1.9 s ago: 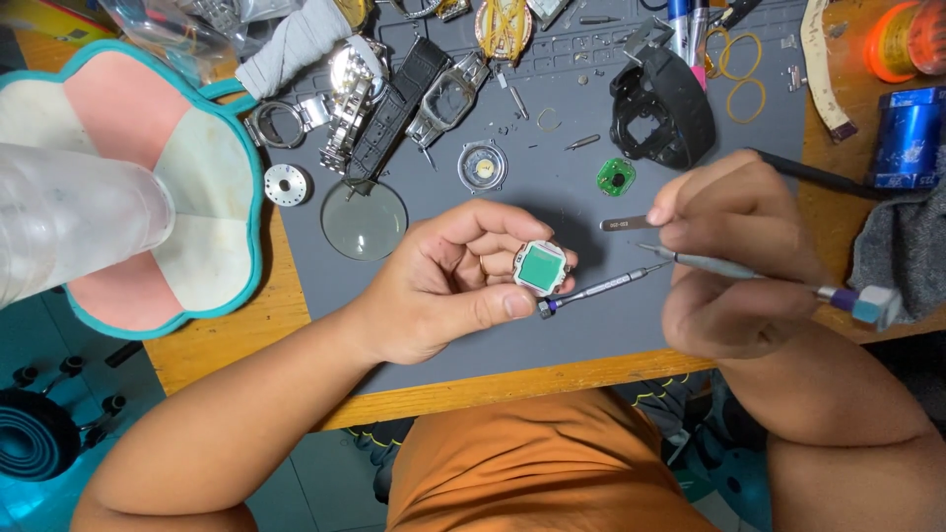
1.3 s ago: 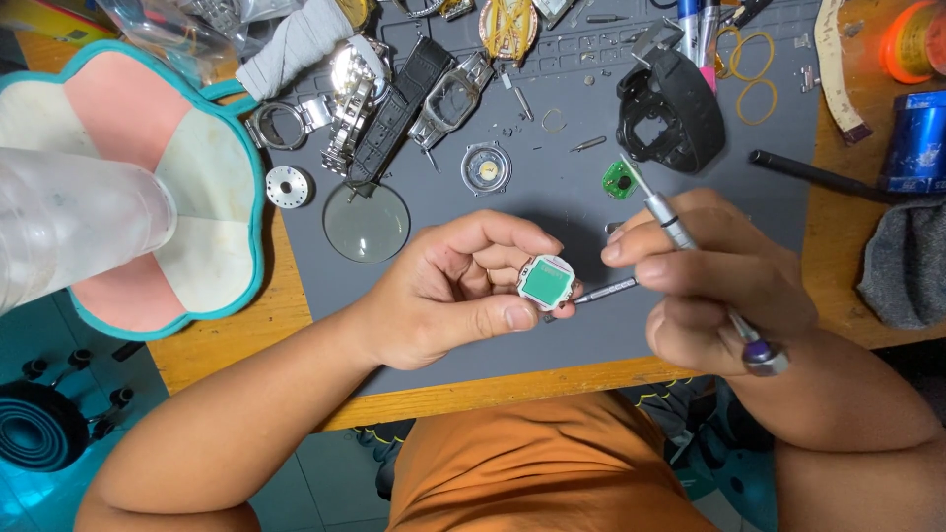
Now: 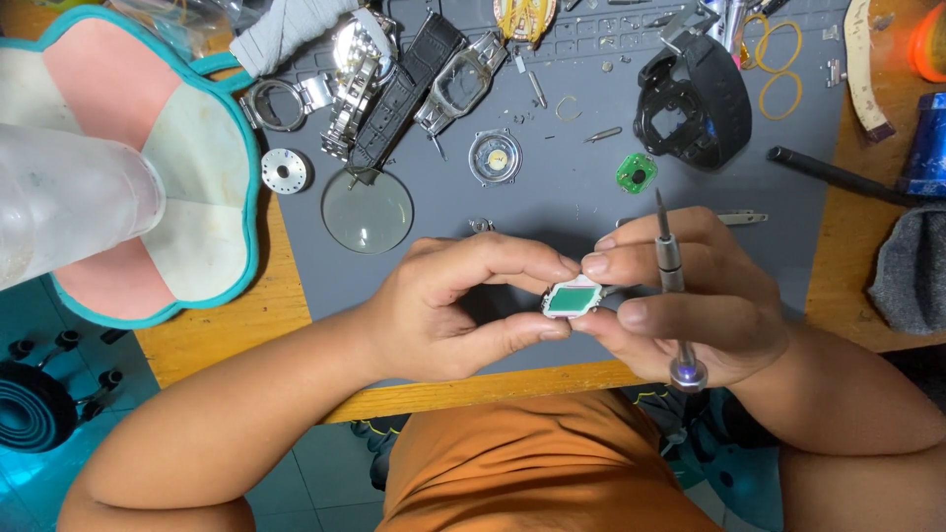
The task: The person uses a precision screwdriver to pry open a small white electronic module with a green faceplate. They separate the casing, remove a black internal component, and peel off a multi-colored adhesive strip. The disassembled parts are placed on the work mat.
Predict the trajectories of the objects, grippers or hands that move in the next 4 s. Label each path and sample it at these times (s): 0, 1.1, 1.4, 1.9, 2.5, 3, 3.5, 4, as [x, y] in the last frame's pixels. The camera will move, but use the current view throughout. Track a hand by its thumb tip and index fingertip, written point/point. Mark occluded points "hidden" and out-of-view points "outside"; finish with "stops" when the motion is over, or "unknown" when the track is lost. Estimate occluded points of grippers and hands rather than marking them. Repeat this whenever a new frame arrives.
small white electronic module with green faceplate: [571, 299] [569, 282] [557, 276] [566, 271] [563, 280] [557, 272] [494, 200] [523, 233]
silver precision screwdriver with purple band: [673, 287] [666, 276] [653, 268] [658, 252] [654, 268] [646, 263] [579, 224] [620, 224]
left hand: [559, 334]/[565, 268] [542, 307]/[560, 254] [542, 286]/[556, 276] [554, 284]/[562, 265] [558, 289]/[550, 276] [553, 279]/[537, 274] [492, 216]/[485, 190] [521, 242]/[523, 227]
right hand: [588, 310]/[631, 310] [575, 300]/[623, 296] [570, 292]/[611, 287] [587, 281]/[626, 274] [587, 283]/[613, 295] [580, 276]/[602, 284] [619, 240]/[568, 250] [570, 260]/[594, 234]

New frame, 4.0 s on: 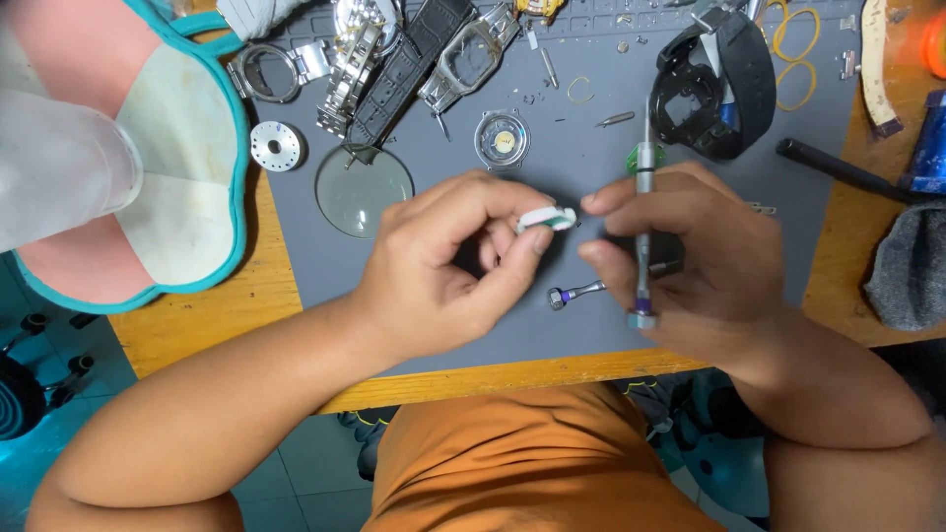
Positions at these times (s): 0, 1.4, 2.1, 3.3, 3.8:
small white electronic module with green faceplate: [547, 220] [582, 236] [615, 199] [580, 260] [569, 246]
silver precision screwdriver with purple band: [645, 213] [655, 232] [693, 196] [643, 228] [664, 214]
left hand: [544, 229]/[547, 214] [559, 248]/[554, 234] [559, 244]/[558, 237] [581, 285]/[589, 236] [566, 276]/[575, 212]
right hand: [590, 249]/[617, 224] [592, 258]/[632, 250] [630, 228]/[667, 202] [600, 276]/[627, 237] [623, 262]/[639, 220]

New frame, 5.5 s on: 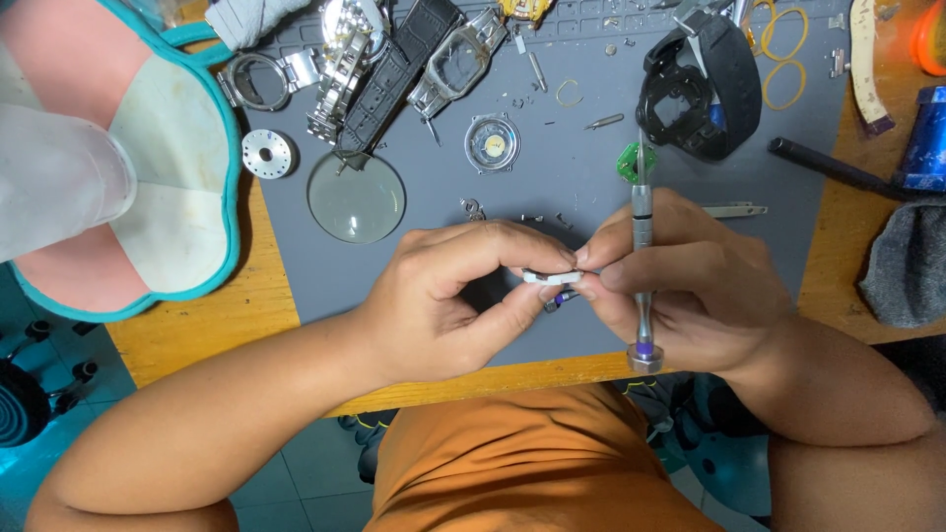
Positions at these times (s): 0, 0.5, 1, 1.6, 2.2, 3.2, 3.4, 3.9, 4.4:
small white electronic module with green faceplate: [553, 276] [557, 290] [564, 298] [563, 294] [562, 268] [563, 247] [563, 247] [563, 230] [561, 232]
silver precision screwdriver with purple band: [641, 251] [654, 259] [657, 267] [655, 267] [659, 245] [645, 236] [642, 237] [650, 229] [648, 239]
left hand: [549, 283]/[567, 264] [549, 291]/[574, 273] [540, 305]/[575, 271] [540, 300]/[555, 276] [553, 296]/[566, 242] [554, 284]/[563, 217] [551, 284]/[560, 216] [539, 262]/[556, 196] [541, 268]/[553, 258]
right hand: [595, 289]/[611, 279] [589, 296]/[614, 286] [588, 299]/[610, 300] [592, 302]/[613, 301] [585, 298]/[624, 272] [584, 283]/[617, 260] [580, 282]/[614, 262] [578, 270]/[607, 256] [575, 267]/[594, 254]

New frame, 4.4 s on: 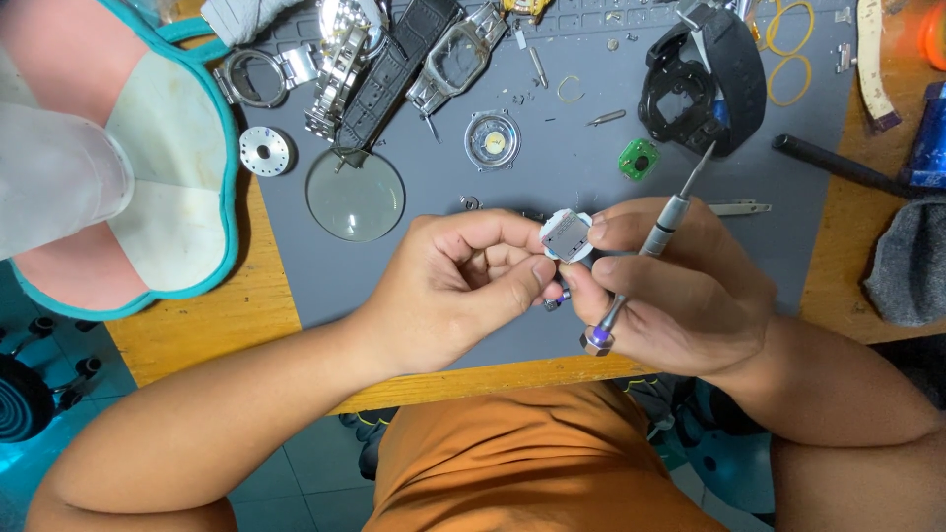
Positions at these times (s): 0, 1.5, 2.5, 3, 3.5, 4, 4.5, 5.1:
small white electronic module with green faceplate: [566, 236] [552, 242] [552, 245] [552, 245] [552, 237] [556, 240] [564, 248] [527, 220]
silver precision screwdriver with purple band: [655, 244] [635, 247] [634, 248] [632, 249] [638, 241] [640, 244] [668, 224] [725, 271]
left hand: [546, 272]/[558, 263] [535, 278]/[550, 275] [539, 277]/[551, 279] [538, 277]/[550, 281] [537, 268]/[546, 270] [541, 271]/[549, 272] [550, 265]/[568, 261] [511, 236]/[532, 233]
right hand: [580, 271]/[600, 260] [570, 274]/[582, 262] [571, 280]/[581, 262] [567, 279]/[587, 264] [575, 266]/[583, 265] [576, 279]/[588, 268] [601, 273]/[641, 240] [748, 313]/[720, 267]

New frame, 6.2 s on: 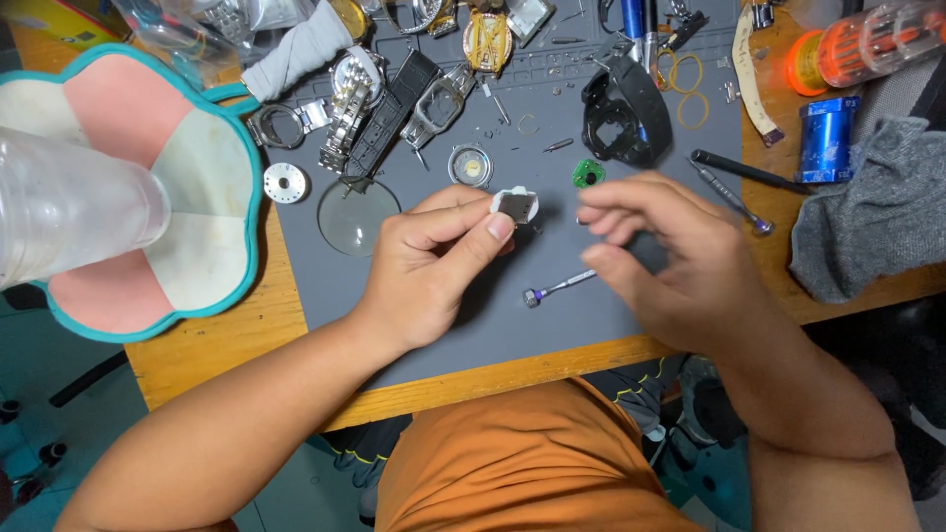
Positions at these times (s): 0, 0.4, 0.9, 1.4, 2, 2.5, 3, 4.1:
left hand: [505, 226]/[525, 222] [499, 227]/[505, 193] [491, 221]/[499, 224] [496, 231]/[504, 234] [496, 227]/[507, 230] [493, 224]/[507, 226] [493, 221]/[507, 224] [485, 210]/[489, 216]
right hand: [589, 247]/[581, 196] [536, 221]/[536, 210] [528, 219]/[523, 218] [528, 219]/[525, 234] [531, 215]/[530, 229] [537, 216]/[532, 229] [535, 212]/[529, 225] [511, 216]/[524, 181]

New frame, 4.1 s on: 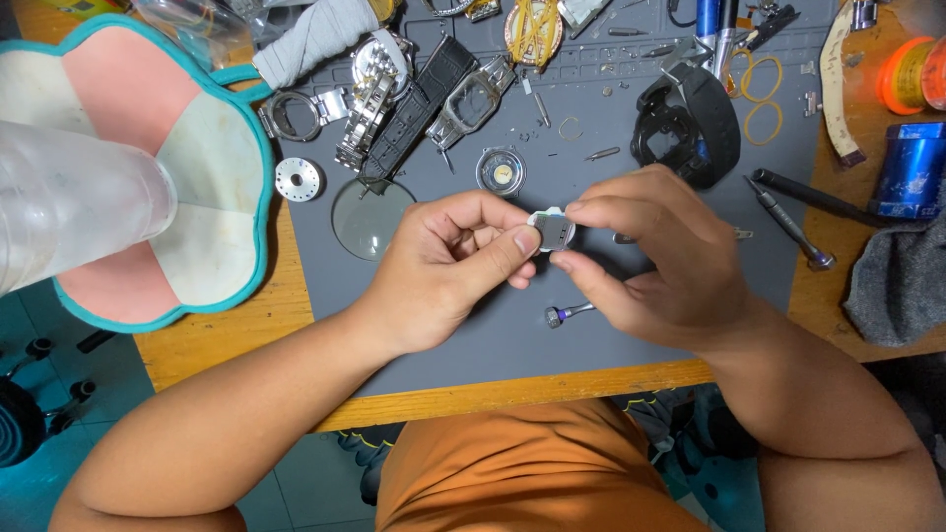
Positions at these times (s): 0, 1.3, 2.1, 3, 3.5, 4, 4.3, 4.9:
small white electronic module with green faceplate: [551, 231] [561, 248] [555, 252] [558, 263] [559, 264] [560, 250] [566, 260] [554, 264]
left hand: [528, 240]/[532, 245] [551, 274]/[573, 213] [542, 277]/[561, 221] [549, 289]/[563, 234] [552, 292]/[561, 234] [549, 281]/[565, 209] [559, 293]/[578, 225] [547, 292]/[562, 233]
right hand: [556, 248]/[578, 216] [573, 265]/[589, 228] [573, 271]/[584, 230] [571, 285]/[585, 240] [575, 284]/[587, 243] [569, 271]/[591, 238] [579, 287]/[597, 242] [568, 287]/[584, 248]

